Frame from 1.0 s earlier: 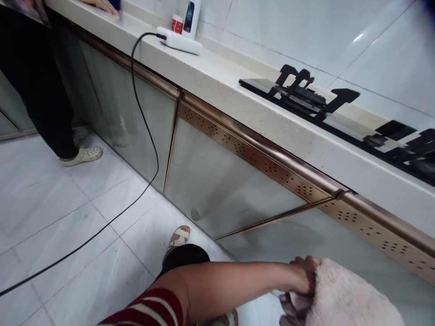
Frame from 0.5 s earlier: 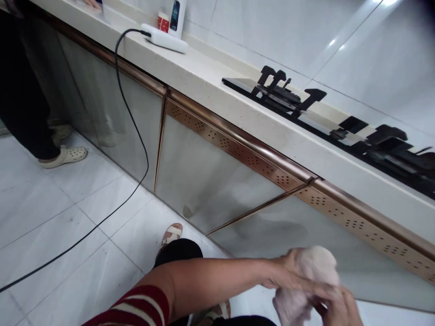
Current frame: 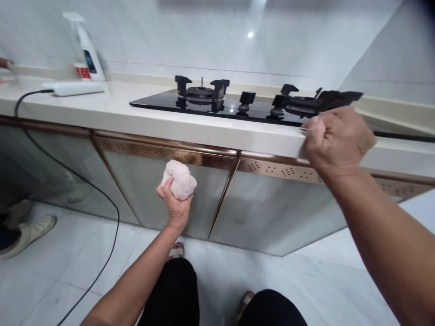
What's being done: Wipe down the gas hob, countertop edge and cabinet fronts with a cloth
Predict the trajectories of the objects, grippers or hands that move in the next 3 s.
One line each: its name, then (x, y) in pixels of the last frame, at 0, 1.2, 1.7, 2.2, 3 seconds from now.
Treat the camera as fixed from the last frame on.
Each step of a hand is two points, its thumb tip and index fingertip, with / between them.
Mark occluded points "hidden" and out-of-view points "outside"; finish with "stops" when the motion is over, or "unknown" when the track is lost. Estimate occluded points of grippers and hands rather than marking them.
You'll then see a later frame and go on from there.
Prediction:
pale pink cloth: (179, 179) (227, 168) (167, 157) (110, 151) (232, 171)
left hand: (194, 191)/(174, 179) (233, 178)/(235, 162) (170, 170)/(164, 153) (117, 154)/(103, 144) (231, 180)/(240, 165)

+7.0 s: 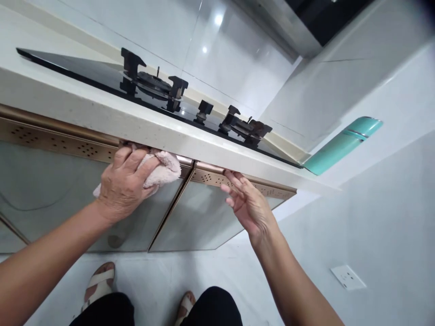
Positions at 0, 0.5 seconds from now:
pale pink cloth: (150, 169) (186, 182)
left hand: (156, 178)/(161, 159) (190, 191)/(196, 172)
right hand: (235, 180)/(234, 175) (239, 126)/(235, 137)

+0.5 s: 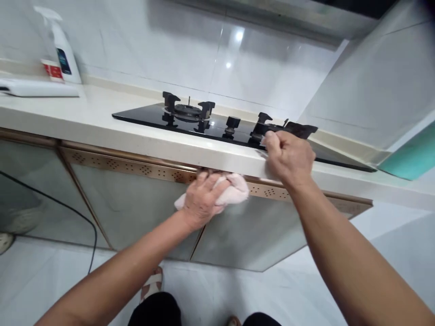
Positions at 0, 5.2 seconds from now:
pale pink cloth: (221, 190) (47, 171)
left hand: (225, 199)/(230, 181) (53, 165)/(23, 161)

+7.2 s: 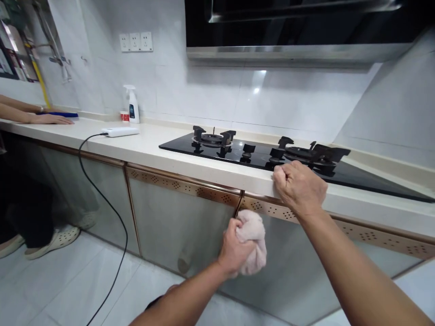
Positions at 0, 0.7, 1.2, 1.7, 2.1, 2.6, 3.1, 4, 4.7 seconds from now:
pale pink cloth: (251, 240) (260, 264) (159, 186) (219, 200) (316, 227) (358, 260) (240, 159) outside (234, 160)
left hand: (249, 242)/(241, 230) (235, 235)/(249, 240) unknown
right hand: (280, 169)/(280, 179) (254, 256)/(274, 255) (155, 191)/(151, 185) (224, 208)/(215, 198) (319, 238)/(316, 219) (361, 247)/(379, 238) (238, 162)/(256, 147) outside (229, 163)/(240, 160)

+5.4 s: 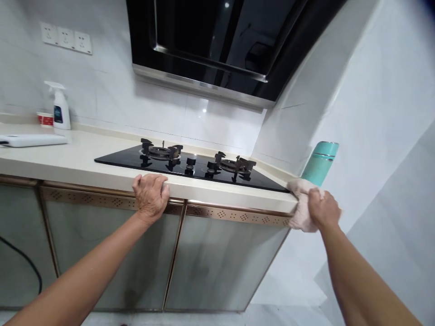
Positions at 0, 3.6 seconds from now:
pale pink cloth: (304, 204) (208, 194)
left hand: (167, 185)/(168, 179) (224, 203)/(226, 189)
right hand: (310, 190)/(310, 194) (229, 168)/(233, 177)

